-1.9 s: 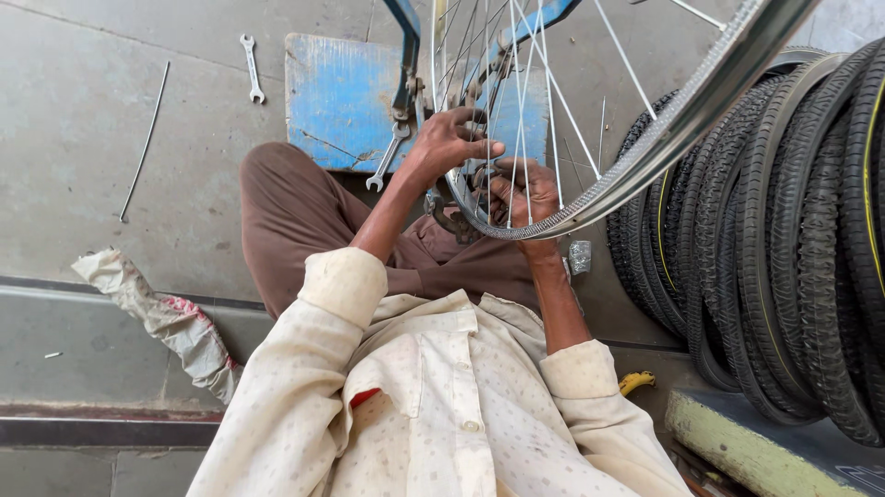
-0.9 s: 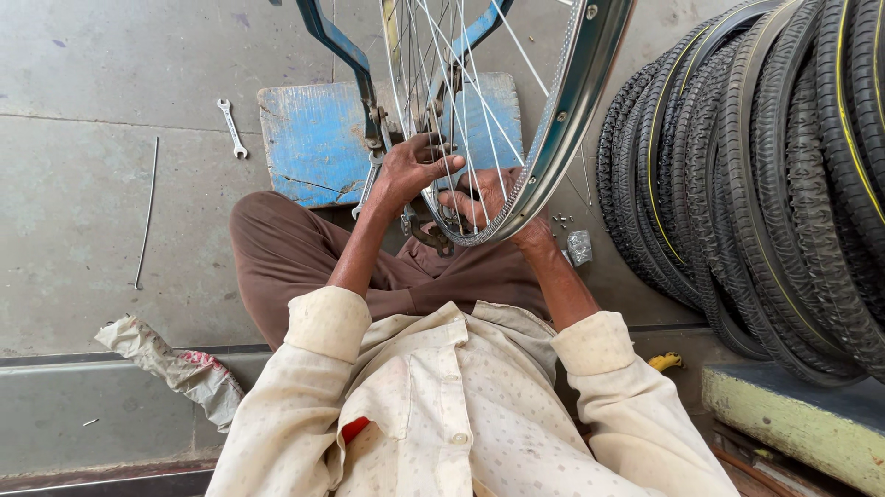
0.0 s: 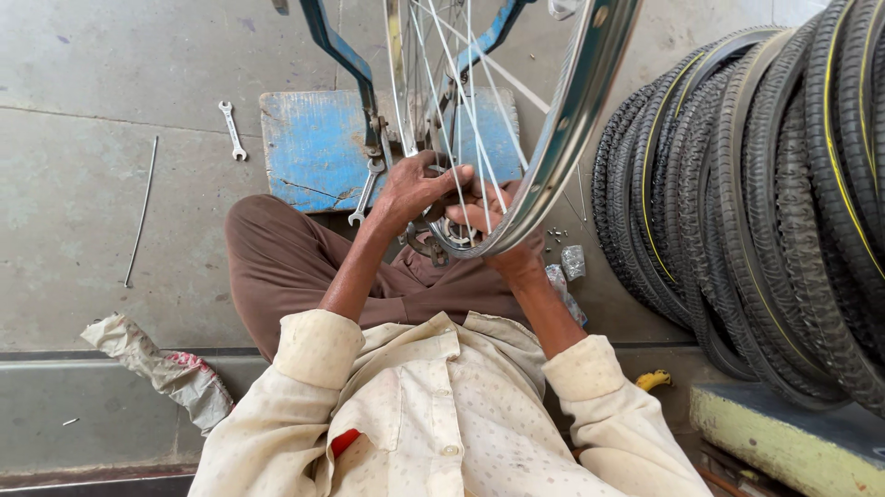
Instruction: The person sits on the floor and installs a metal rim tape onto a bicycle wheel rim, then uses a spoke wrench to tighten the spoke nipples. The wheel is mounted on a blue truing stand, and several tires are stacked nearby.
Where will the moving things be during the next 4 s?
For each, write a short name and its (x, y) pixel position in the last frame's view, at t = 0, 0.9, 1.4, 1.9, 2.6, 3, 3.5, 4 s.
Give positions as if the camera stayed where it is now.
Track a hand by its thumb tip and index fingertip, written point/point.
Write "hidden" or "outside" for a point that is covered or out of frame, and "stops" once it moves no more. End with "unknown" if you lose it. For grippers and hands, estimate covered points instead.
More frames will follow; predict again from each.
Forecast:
spoked metal bicycle wheel: (505, 97) (502, 107) (521, 166) (519, 176) (522, 176) (519, 169) (524, 166) (527, 172)
ring-shaped metal spoke wrench: (454, 225) (454, 221) (440, 213) (434, 214) (434, 212) (442, 219) (443, 220) (436, 215)
left hand: (466, 174)/(446, 169) (459, 172)/(445, 163) (448, 164)/(434, 147) (447, 164)/(439, 168) (448, 167)/(436, 170) (455, 176)/(438, 152) (459, 179)/(444, 144) (451, 168)/(429, 177)
right hand: (452, 214)/(446, 195) (445, 230)/(443, 201) (433, 214)/(438, 195) (419, 213)/(438, 197) (420, 207)/(437, 204) (456, 225)/(444, 210) (443, 222)/(436, 206) (430, 216)/(448, 201)

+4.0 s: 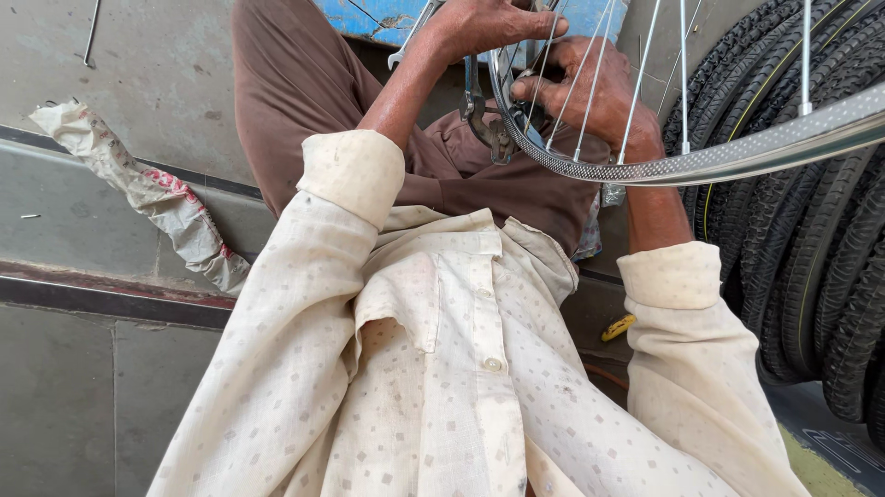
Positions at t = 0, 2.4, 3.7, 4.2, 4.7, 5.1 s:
spoked metal bicycle wheel: (661, 69) hidden (668, 64) (676, 57) (699, 18) (694, 39)
ring-shaped metal spoke wrench: (521, 94) (623, 118) hidden hidden (586, 131) (575, 128)
right hand: (517, 93)/(542, 77) (630, 127)/(635, 111) (533, 87)/(549, 92) (530, 91)/(541, 91) (611, 134)/(579, 100) (582, 119)/(568, 96)

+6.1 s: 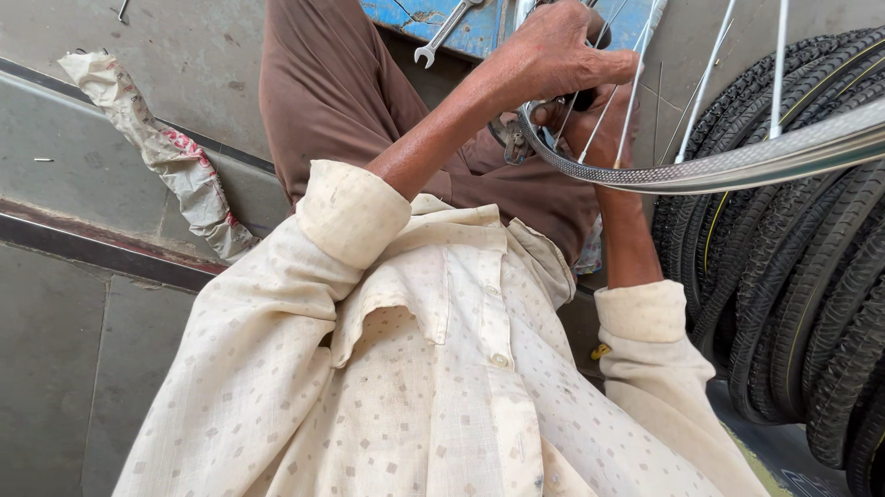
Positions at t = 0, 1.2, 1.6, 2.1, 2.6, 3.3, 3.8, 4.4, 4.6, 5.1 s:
spoked metal bicycle wheel: (684, 76) (673, 86) (692, 72) (706, 46) outside (750, 3) (681, 79) (673, 98) (677, 96) (671, 101)
ring-shaped metal spoke wrench: hidden hidden (575, 129) (593, 141) (600, 142) hidden hidden hidden hidden hidden
left hand: (628, 62)/(589, 70) (608, 63)/outside (665, 62)/(599, 65) (701, 55)/(625, 81) (715, 57)/(625, 89) (633, 60)/outside (613, 53)/(612, 1) (606, 59)/(593, 30) (607, 56)/(589, 34) (607, 54)/(585, 41)
right hand: (538, 103)/(555, 94) (535, 70)/(544, 61) (598, 125)/(580, 115) (625, 131)/(593, 115) (624, 152)/(598, 118) (565, 109)/(568, 87) (539, 86)/(558, 75) (538, 84)/(561, 85) (539, 85)/(558, 77) (538, 104)/(542, 92)

